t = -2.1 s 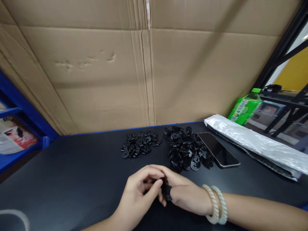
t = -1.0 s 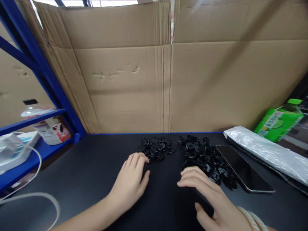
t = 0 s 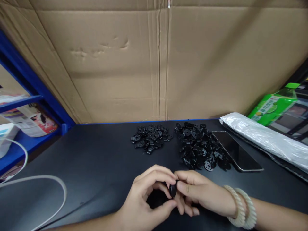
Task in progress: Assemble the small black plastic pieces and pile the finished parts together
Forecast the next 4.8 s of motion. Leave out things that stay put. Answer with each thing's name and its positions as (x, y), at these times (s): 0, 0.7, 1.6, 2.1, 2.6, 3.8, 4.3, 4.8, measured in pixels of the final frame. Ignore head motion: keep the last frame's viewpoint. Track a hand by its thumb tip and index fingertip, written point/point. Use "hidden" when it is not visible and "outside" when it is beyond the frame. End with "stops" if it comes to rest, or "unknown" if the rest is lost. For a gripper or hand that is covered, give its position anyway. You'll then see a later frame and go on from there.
small black plastic hinge: (173, 190) (175, 191) (176, 197) (177, 187) hidden hidden hidden hidden
small black plastic hinge: hidden hidden hidden hidden hidden hidden (174, 180) (176, 188)
left hand: (173, 199)/(176, 186) (178, 197)/(185, 189) (176, 199)/(188, 196) (169, 187)/(177, 181) (166, 184)/(178, 175) (159, 169)/(163, 162) (174, 185)/(179, 176) (180, 192)/(186, 186)
right hand: (175, 184)/(173, 196) (183, 203)/(161, 178) (181, 203)/(156, 181) (187, 204)/(165, 176) (203, 161)/(190, 148) (187, 187)/(174, 179) (177, 188)/(166, 171) (184, 199)/(162, 178)

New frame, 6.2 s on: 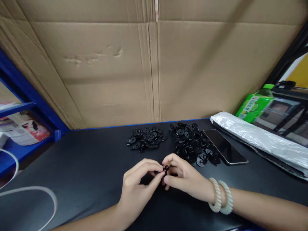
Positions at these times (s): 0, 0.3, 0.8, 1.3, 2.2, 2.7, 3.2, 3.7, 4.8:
small black plastic hinge: (166, 170) (165, 168) (169, 178) hidden hidden hidden hidden hidden hidden
small black plastic hinge: hidden hidden hidden hidden hidden (167, 175) (168, 181) stops
left hand: (162, 173)/(164, 173) (161, 172)/(161, 169) (164, 178)/(162, 177) (152, 168)/(156, 160) (153, 167)/(153, 166) (166, 178)/(172, 168) (169, 185)/(176, 178) (171, 186)/(178, 180) (163, 187)/(171, 181)
right hand: (163, 182)/(165, 167) (170, 176)/(164, 169) (174, 190)/(167, 177) (189, 151)/(182, 140) (180, 183)/(170, 184) (172, 174)/(167, 167) (175, 191)/(161, 180) (177, 189)/(164, 179) (176, 188)/(159, 171)

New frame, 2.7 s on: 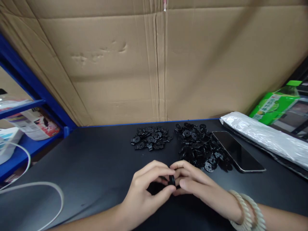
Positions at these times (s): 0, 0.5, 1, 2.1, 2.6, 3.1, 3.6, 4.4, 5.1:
small black plastic hinge: (172, 181) (173, 187) (175, 188) (176, 186) (187, 172) hidden hidden hidden hidden
small black plastic hinge: hidden hidden hidden hidden hidden hidden hidden (160, 173) (170, 184)
left hand: (171, 184)/(178, 174) (175, 192)/(182, 185) (176, 193)/(185, 187) (168, 193)/(177, 188) (168, 191)/(185, 186) (166, 194)/(180, 193) (161, 181)/(167, 157) (164, 179)/(162, 169) (173, 187)/(179, 183)
right hand: (177, 181)/(172, 172) (181, 199)/(166, 186) (183, 198)/(169, 185) (182, 196)/(163, 175) (185, 166)/(176, 171) (206, 130)/(201, 123) (204, 149)/(206, 169) (183, 186)/(181, 202) (175, 194)/(165, 185)

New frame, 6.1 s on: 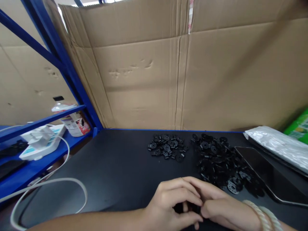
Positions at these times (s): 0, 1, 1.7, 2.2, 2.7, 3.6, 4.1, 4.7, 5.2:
small black plastic hinge: (196, 209) (197, 200) hidden hidden hidden hidden hidden hidden hidden
small black plastic hinge: hidden hidden hidden hidden (181, 182) (186, 190) (187, 189) (190, 188) (191, 194)
left hand: (207, 225)/(206, 209) (190, 193)/(192, 191) (180, 180)/(182, 179) (185, 201)/(190, 171) (183, 186)/(184, 180) (198, 209)/(196, 189) (199, 207)/(190, 185) (196, 198)/(198, 186) (197, 203)/(201, 194)
right hand: (203, 221)/(182, 196) (202, 214)/(181, 188) (231, 163)/(220, 143) (210, 202)/(196, 202) (196, 187)/(188, 187) (186, 192)/(176, 183) (189, 192)/(178, 185) (195, 198)/(184, 186) (201, 207)/(179, 187)

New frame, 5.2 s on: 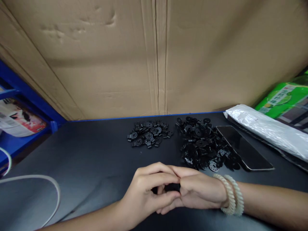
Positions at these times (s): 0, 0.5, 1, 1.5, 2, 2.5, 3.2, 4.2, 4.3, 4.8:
small black plastic hinge: (173, 188) (174, 188) (177, 181) hidden hidden hidden hidden hidden hidden hidden
small black plastic hinge: hidden hidden hidden hidden hidden (161, 168) (174, 187) (170, 181) (170, 176) hidden
left hand: (180, 196)/(184, 185) (166, 184)/(178, 180) (166, 179)/(168, 185) (161, 178)/(170, 179) (161, 185)/(165, 158) (160, 174)/(168, 161) (176, 193)/(181, 184) (160, 180)/(166, 181) (158, 175)/(163, 178) (158, 179)/(171, 192)
right hand: (183, 201)/(160, 185) (183, 204)/(155, 177) (183, 197)/(173, 175) (211, 148)/(203, 140) (191, 186)/(188, 195) (181, 201)/(182, 206) (174, 185)/(165, 184) (180, 198)/(163, 175) (179, 196)/(166, 176) (206, 142)/(202, 122)

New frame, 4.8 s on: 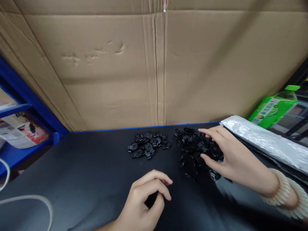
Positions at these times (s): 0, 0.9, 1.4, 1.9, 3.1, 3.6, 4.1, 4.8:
small black plastic hinge: hidden (155, 178) (177, 201) (179, 203) (178, 210) (177, 189) (213, 132) hidden
left hand: (159, 190)/(171, 204) (159, 183)/(163, 172) (181, 213)/(183, 198) (181, 212)/(186, 200) (179, 213)/(191, 208) (166, 189)/(173, 188) (165, 185)/(169, 180) (161, 197)/(172, 182)
right hand: (203, 152)/(198, 133) (181, 211)/(194, 227) (180, 208)/(168, 185) (184, 213)/(166, 192) (186, 219)/(168, 201) (191, 207)/(172, 179) (211, 140)/(206, 127) (207, 136)/(197, 130)

